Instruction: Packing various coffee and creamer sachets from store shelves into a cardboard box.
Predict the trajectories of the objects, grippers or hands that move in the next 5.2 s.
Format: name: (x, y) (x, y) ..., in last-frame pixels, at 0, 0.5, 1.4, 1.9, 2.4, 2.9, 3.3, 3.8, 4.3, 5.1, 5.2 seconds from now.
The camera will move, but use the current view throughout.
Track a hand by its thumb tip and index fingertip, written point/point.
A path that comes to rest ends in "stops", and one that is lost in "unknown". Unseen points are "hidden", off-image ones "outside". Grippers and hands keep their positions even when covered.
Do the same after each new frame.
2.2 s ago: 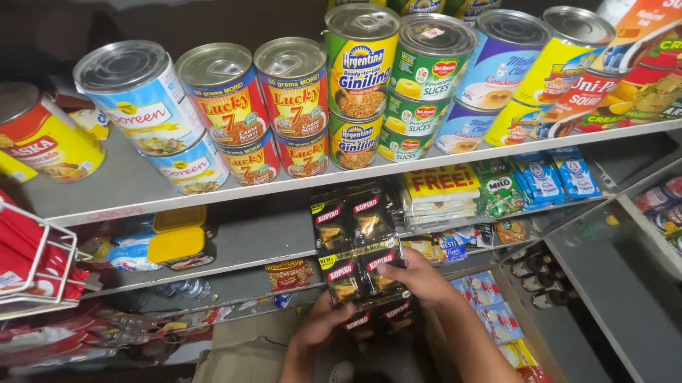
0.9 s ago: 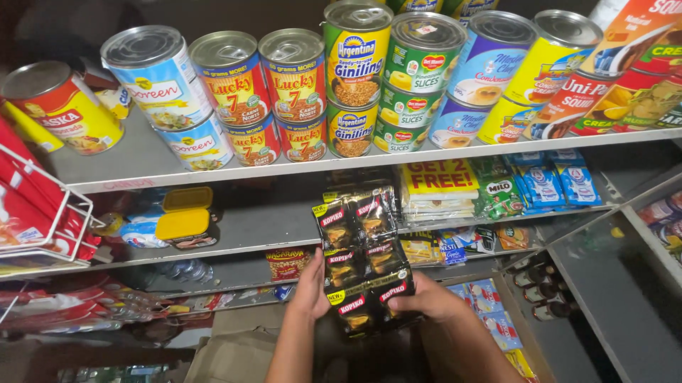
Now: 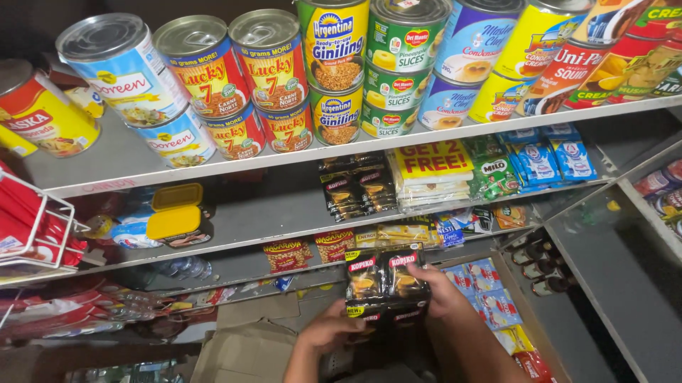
bunch of black Kopiko coffee sachet strips: (385, 289) (402, 298) (437, 311) (500, 310) (516, 275) (541, 285) (531, 305) (524, 305) (510, 311) (506, 300) (504, 297)
left hand: (362, 325)/(373, 299) (390, 277)/(394, 271) (426, 287)/(437, 285) (474, 335)/(485, 315) (477, 300)/(479, 292) (536, 251)/(545, 251) (478, 296)/(500, 295) (519, 285)/(518, 286) (467, 281)/(482, 282) (497, 240)/(504, 255) (471, 230)/(498, 256)
right hand: (418, 257)/(390, 264) (429, 352)/(406, 327) (467, 360)/(449, 325) (575, 320)/(535, 286) (598, 234)/(586, 225) (624, 348)/(553, 286) (575, 289)/(560, 273) (611, 284)/(538, 265) (548, 308)/(530, 284) (528, 312)/(517, 284) (529, 297)/(514, 281)

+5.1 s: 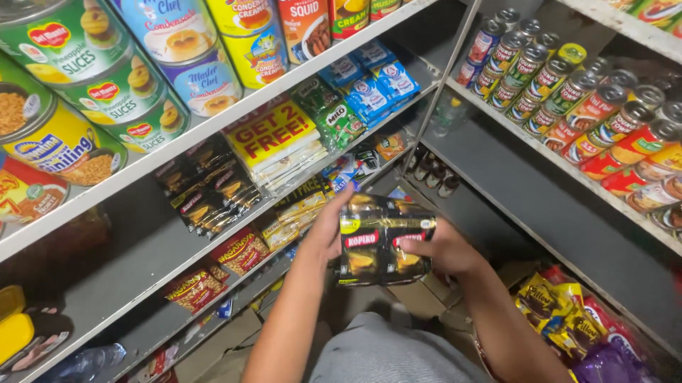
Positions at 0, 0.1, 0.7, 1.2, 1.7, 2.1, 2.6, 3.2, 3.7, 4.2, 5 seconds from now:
bunch of black Kopiko coffee sachet strips: (384, 240) (382, 238) (393, 239) (404, 233) (397, 253) (394, 251) (408, 228) (387, 195) (370, 229) (375, 248) (371, 254)
left hand: (354, 192)/(370, 200) (330, 193)/(367, 203) (377, 251)/(376, 239) (387, 200)/(390, 190) (375, 275)/(384, 251) (345, 211)/(381, 223) (374, 217)/(391, 227) (369, 227)/(365, 211) (361, 208)/(362, 199) (357, 251)/(351, 229) (351, 240)/(349, 233)
right hand: (400, 243)/(388, 221) (398, 229)/(385, 219) (420, 189)/(403, 194) (436, 251)/(408, 221) (417, 230)/(403, 208) (411, 250)/(398, 226) (428, 219)/(437, 195) (417, 161)/(428, 155) (406, 230)/(383, 269) (411, 246)/(391, 235) (386, 262)/(379, 236)

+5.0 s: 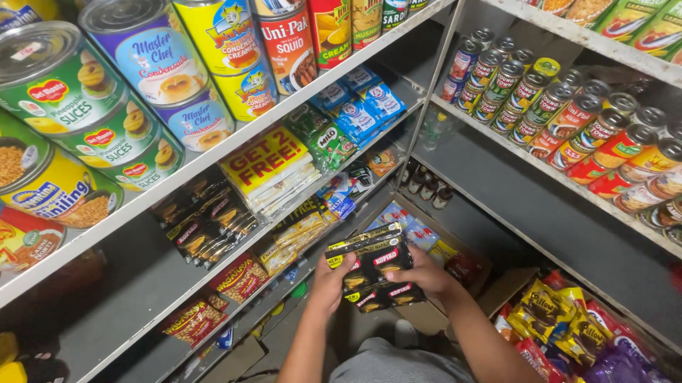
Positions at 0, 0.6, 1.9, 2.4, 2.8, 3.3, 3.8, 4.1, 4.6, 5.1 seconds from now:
bunch of black Kopiko coffee sachet strips: (373, 268) (380, 263) (377, 246) (378, 258) (378, 244) (385, 237) (406, 252) (401, 258) (398, 242) (436, 227)
left hand: (353, 255)/(351, 248) (374, 270)/(345, 258) (368, 262)/(355, 237) (363, 255)/(356, 236) (360, 240)/(353, 224) (343, 219)/(361, 220) (337, 251)/(361, 256) (361, 251)/(358, 218) (387, 245)/(375, 215) (419, 229)/(406, 209)
right hand: (389, 276)/(381, 250) (402, 247)/(399, 237) (400, 222)/(402, 215) (400, 218)/(401, 211) (394, 236)/(399, 207) (408, 215)/(406, 204) (435, 223)/(423, 202) (433, 236)/(424, 213) (423, 229)/(420, 213) (452, 227)/(457, 216)

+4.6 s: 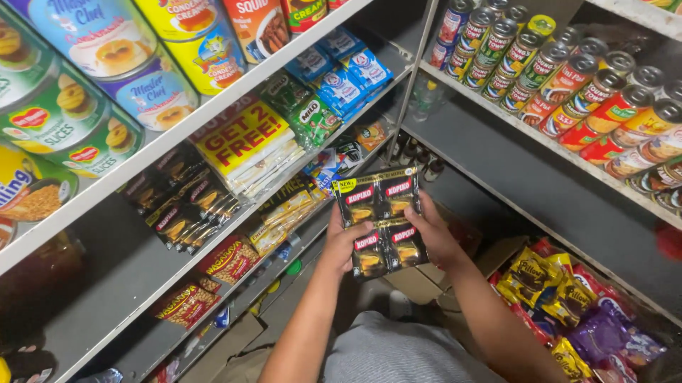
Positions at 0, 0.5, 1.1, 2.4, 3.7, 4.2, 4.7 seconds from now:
bunch of black Kopiko coffee sachet strips: (380, 223) (425, 202) (446, 234) (454, 214) hidden (413, 286) (413, 286)
left hand: (371, 227)/(357, 197) (404, 209)/(392, 189) (432, 237)/(429, 220) (434, 223)/(434, 212) (378, 211)/(390, 202) (134, 207)/(132, 238) (155, 217)/(132, 209)
right hand: (407, 208)/(404, 192) (438, 205)/(443, 194) (456, 245)/(457, 246) (443, 226)/(453, 216) (396, 185)/(380, 170) (242, 240)/(233, 222) (188, 238)/(197, 214)

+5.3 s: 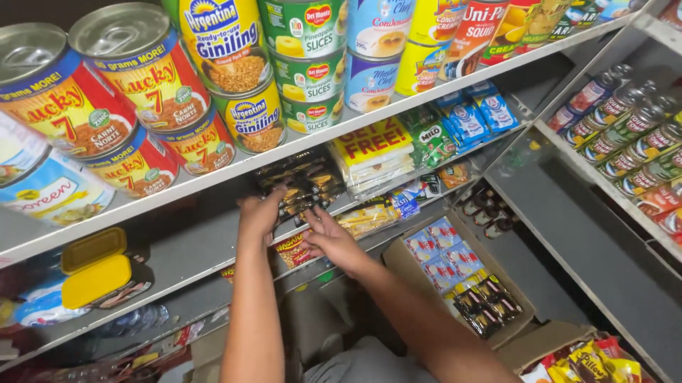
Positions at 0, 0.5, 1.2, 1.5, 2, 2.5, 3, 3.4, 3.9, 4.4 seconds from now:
bunch of black Kopiko coffee sachet strips: (302, 186) (261, 208) (358, 243) (417, 229) (528, 261) (567, 292) (611, 264) (625, 239) (676, 230) outside
left hand: (283, 186)/(280, 189) (260, 212)/(231, 212) (341, 287)/(317, 260) (391, 262)/(379, 226) (504, 243)/(489, 225) (593, 265)/(593, 256) outside outside outside outside
right hand: (309, 231)/(319, 204) (322, 222)/(307, 225) (417, 232)/(378, 219) (466, 223)/(450, 206) (576, 275)/(561, 261) (601, 288)/(587, 279) (594, 284)/(561, 276) (530, 309)/(519, 299) (567, 305)/(555, 300) outside

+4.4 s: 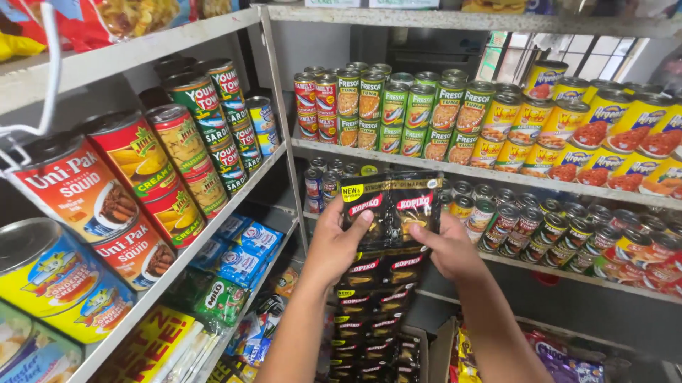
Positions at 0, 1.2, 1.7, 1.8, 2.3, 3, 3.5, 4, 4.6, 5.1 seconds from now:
bunch of black Kopiko coffee sachet strips: (382, 266) (364, 254) (374, 281) (370, 280) (370, 288) (377, 298) (360, 309) (371, 308) (366, 317) (360, 313)
left hand: (372, 212)/(372, 190) (360, 267)/(364, 261) (367, 267)/(374, 259) (362, 256)/(368, 254) (318, 214)/(353, 218) (371, 304)/(376, 293) (318, 251)/(344, 256) (346, 282)/(357, 290) (329, 256)/(346, 268) (323, 269)/(345, 278)
right hand: (414, 225)/(407, 209) (388, 194)/(377, 190) (402, 203)/(373, 210) (410, 213)/(374, 229) (386, 273)/(379, 271) (396, 219)/(371, 241) (370, 290)/(360, 273) (380, 264)/(374, 263) (421, 305)/(374, 301) (380, 306)/(369, 302)

